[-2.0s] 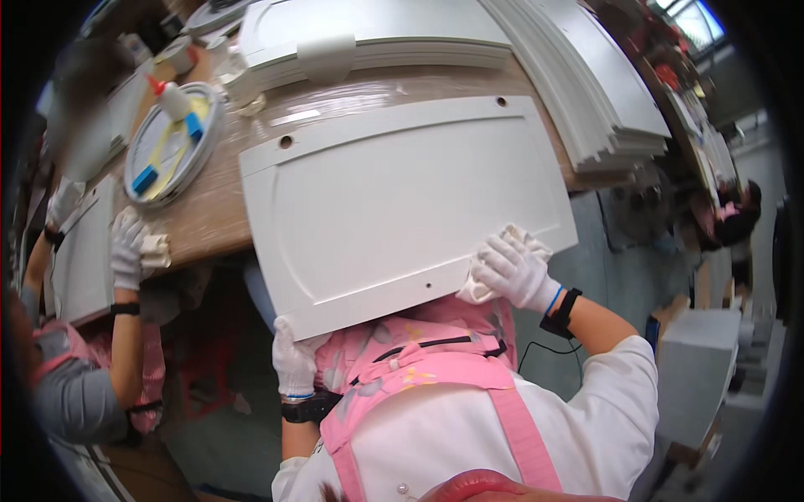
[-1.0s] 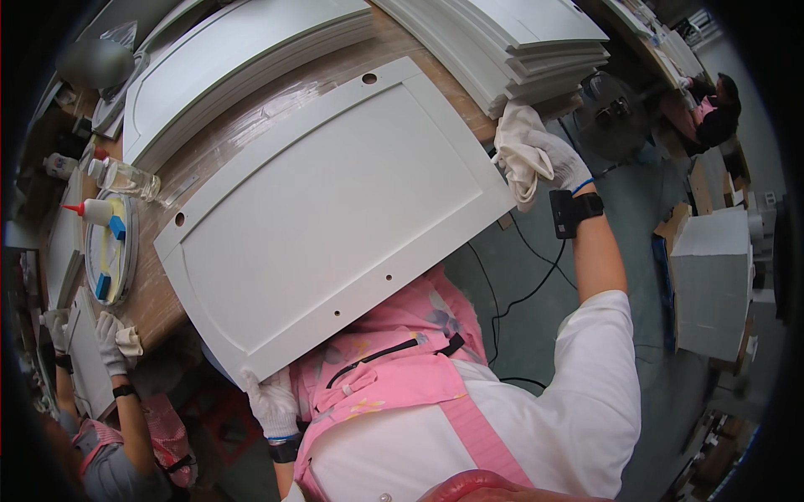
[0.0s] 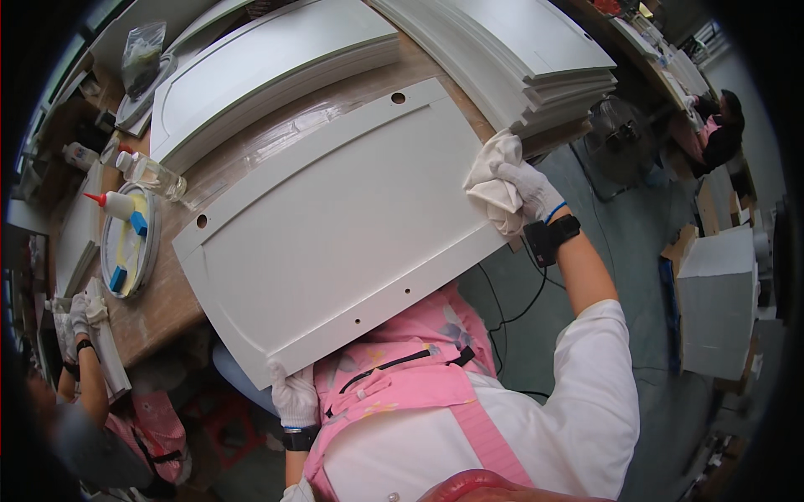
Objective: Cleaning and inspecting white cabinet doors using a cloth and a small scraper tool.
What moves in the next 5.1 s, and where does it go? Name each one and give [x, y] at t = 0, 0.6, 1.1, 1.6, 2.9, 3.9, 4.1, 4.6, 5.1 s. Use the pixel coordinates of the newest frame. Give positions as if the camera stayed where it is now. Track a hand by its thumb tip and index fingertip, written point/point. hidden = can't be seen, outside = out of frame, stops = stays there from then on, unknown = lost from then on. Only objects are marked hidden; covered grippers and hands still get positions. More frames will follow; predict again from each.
white cabinet door: [345, 220] [332, 184] [525, 49] outside outside outside stops
white cabinet door: [264, 60] [264, 60] [264, 60] [264, 60] [264, 60] [264, 60] [264, 60] [251, 74] [229, 72]
off-white cleaning cloth: [494, 186] [570, 270] [628, 235] [620, 88] [561, 49] [653, 63] [475, 55] [406, 38] [390, 47]
left hand: [270, 364]/[276, 345] [143, 347]/[145, 318] [418, 21]/[416, 7] [502, 48]/[497, 23] [508, 6]/[500, 10] [102, 199]/[109, 192] [104, 193]/[122, 186] [141, 166]/[154, 166] [133, 161]/[136, 155]
right hand: [494, 162]/[488, 155] [586, 260]/[553, 242] [646, 222]/[633, 205] [631, 84]/[614, 66] [573, 34]/[561, 27] [634, 70]/[639, 58] [489, 32]/[486, 27] [395, 32]/[411, 37] [382, 34]/[391, 36]

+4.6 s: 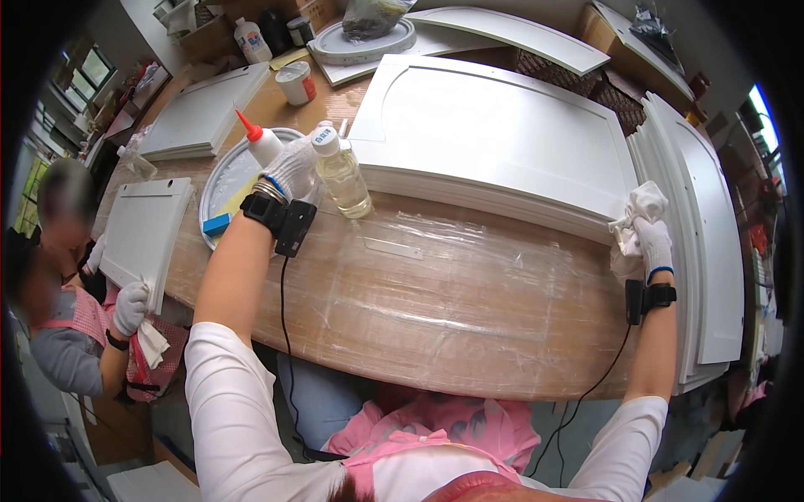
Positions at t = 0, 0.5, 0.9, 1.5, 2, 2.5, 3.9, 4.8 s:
white cabinet door: [496, 132] [481, 110] [480, 91] [455, 234] [459, 403] [458, 383] [402, 392] [446, 382]
off-white cleaning cloth: [637, 223] [624, 224] [630, 240] [608, 351] [574, 460] [614, 452] [421, 399] [539, 440]
left hand: [322, 125]/[336, 136] [319, 115]/[325, 107] [274, 95]/[286, 76] [206, 462]/[176, 359] [290, 464]/[289, 423] [304, 419]/[313, 390] [293, 408]/[328, 403] [305, 422]/[318, 403]
right hand: [635, 214]/[638, 223] [629, 212]/[629, 212] [643, 217]/[638, 214] [629, 313]/[627, 308] [593, 445]/[592, 433] [628, 429]/[628, 405] [440, 371]/[442, 341] [541, 446]/[558, 421]

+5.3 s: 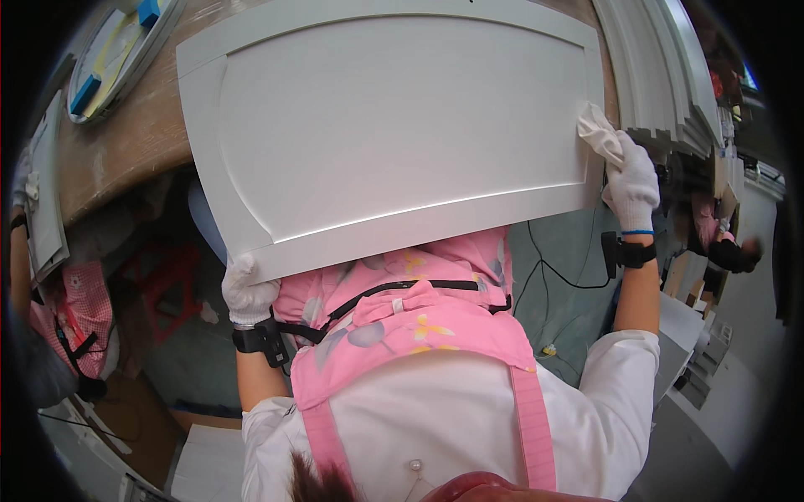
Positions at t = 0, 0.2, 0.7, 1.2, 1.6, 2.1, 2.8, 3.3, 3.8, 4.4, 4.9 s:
white cabinet door: [396, 125] [399, 125] [383, 130] [370, 134] [385, 143] [388, 146] [387, 143] stops
off-white cleaning cloth: [601, 136] [593, 61] [540, 10] stops
small metal scraper blade: outside outside outside [369, 69] [467, 176] [449, 209] [431, 211] [427, 210] [421, 211] [404, 214] [419, 210]
left hand: [246, 265]/[242, 229] [252, 268]/[250, 227] [255, 278]/[261, 236] [247, 277]/[252, 240] [237, 260]/[243, 236] [223, 255]/[231, 240] stops
right hand: [607, 154]/[611, 129] [604, 74]/[611, 40] outside outside [491, 175]/[462, 154] [482, 216]/[444, 204] [473, 215]/[438, 201] [453, 215]/[429, 208] [456, 213]/[415, 200] stops

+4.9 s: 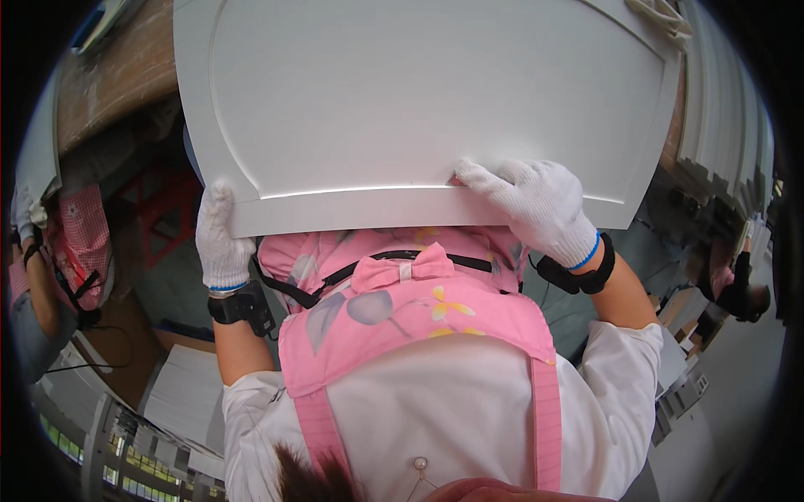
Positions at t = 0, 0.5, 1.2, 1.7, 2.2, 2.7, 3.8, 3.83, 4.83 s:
white cabinet door: [427, 88] [425, 88] [418, 90] [412, 91] [411, 90] [425, 89] [430, 64] [431, 61] [512, 77]
small metal scraper blade: [456, 181] [487, 176] [459, 182] [432, 179] [445, 189] [474, 173] [598, 217] [605, 214] [622, 209]
left hand: [216, 187]/[228, 170] [208, 196]/[221, 175] [202, 193]/[215, 175] [193, 197]/[209, 178] [189, 199]/[204, 177] [191, 200]/[204, 179] [183, 184]/[174, 161] [181, 184]/[172, 159] [396, 165]/[456, 134]
right hand: [491, 194]/[454, 170] [520, 191]/[494, 162] [502, 202]/[461, 174] [481, 198]/[440, 168] [479, 201]/[440, 176] [502, 200]/[475, 165] [627, 233]/[630, 234] [623, 232]/[627, 232] [623, 217]/[631, 203]

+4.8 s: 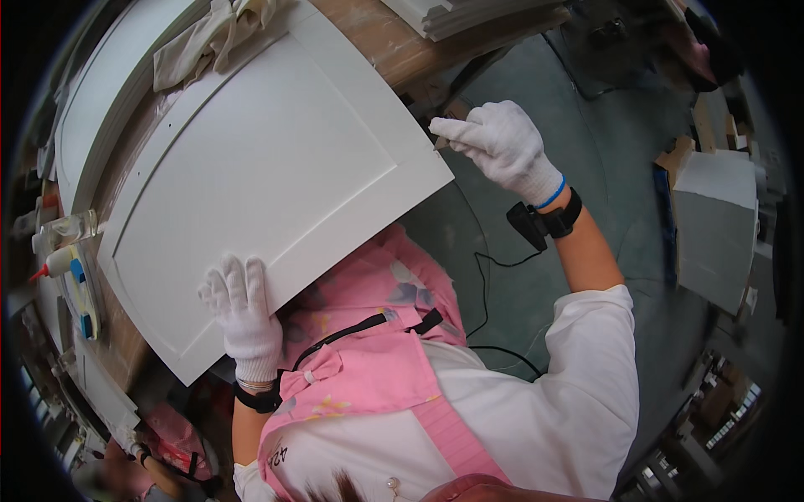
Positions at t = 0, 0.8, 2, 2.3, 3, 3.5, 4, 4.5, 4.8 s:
white cabinet door: [258, 182] [257, 180] [258, 179] [254, 177] [251, 180] [253, 188] [253, 190] [244, 191] [239, 198]
small metal scraper blade: [441, 143] [446, 151] [432, 152] [481, 84] [418, 111] [396, 100] [398, 100] [403, 217] [367, 42]
right hand: [458, 144]/[437, 128] [460, 155]/[442, 143] [454, 147]/[430, 140] [476, 101]/[469, 83] [437, 120]/[426, 102] [426, 102]/[396, 88] [427, 104]/[398, 89] [406, 185]/[403, 193] [377, 53]/[368, 61]

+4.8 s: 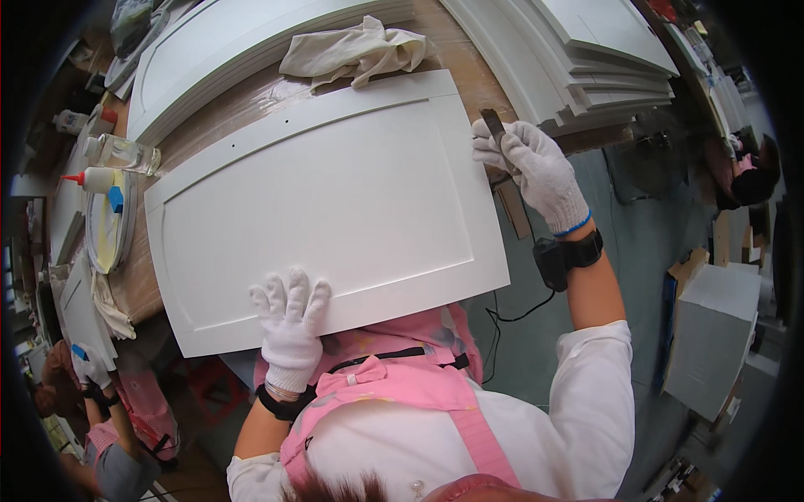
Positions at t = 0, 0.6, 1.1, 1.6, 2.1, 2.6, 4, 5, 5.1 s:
white cabinet door: [324, 211] [313, 221] [319, 238] [321, 242] [321, 240] [325, 240] [289, 260] [307, 249] [305, 251]
off-white cleaning cloth: [354, 53] [354, 53] [354, 53] [354, 53] [354, 53] [354, 53] [354, 53] [401, 50] [409, 120]
small metal scraper blade: [494, 125] [443, 147] [434, 108] [418, 108] [426, 104] [405, 108] [179, 156] stops
left hand: [300, 317]/[319, 284] [247, 327]/[237, 300] [213, 359]/[218, 338] [235, 364]/[242, 344] [217, 350]/[237, 329] [218, 349]/[239, 331] [238, 334]/[256, 316] [227, 336]/[251, 320] [219, 344]/[244, 328]
right hand: [499, 139]/[488, 142] [475, 152]/[472, 165] [455, 109]/[463, 105] [438, 115]/[444, 105] [449, 113]/[455, 107] [432, 118]/[437, 101] [241, 113]/[229, 105] [433, 26]/[423, 14] [445, 51]/[432, 33]

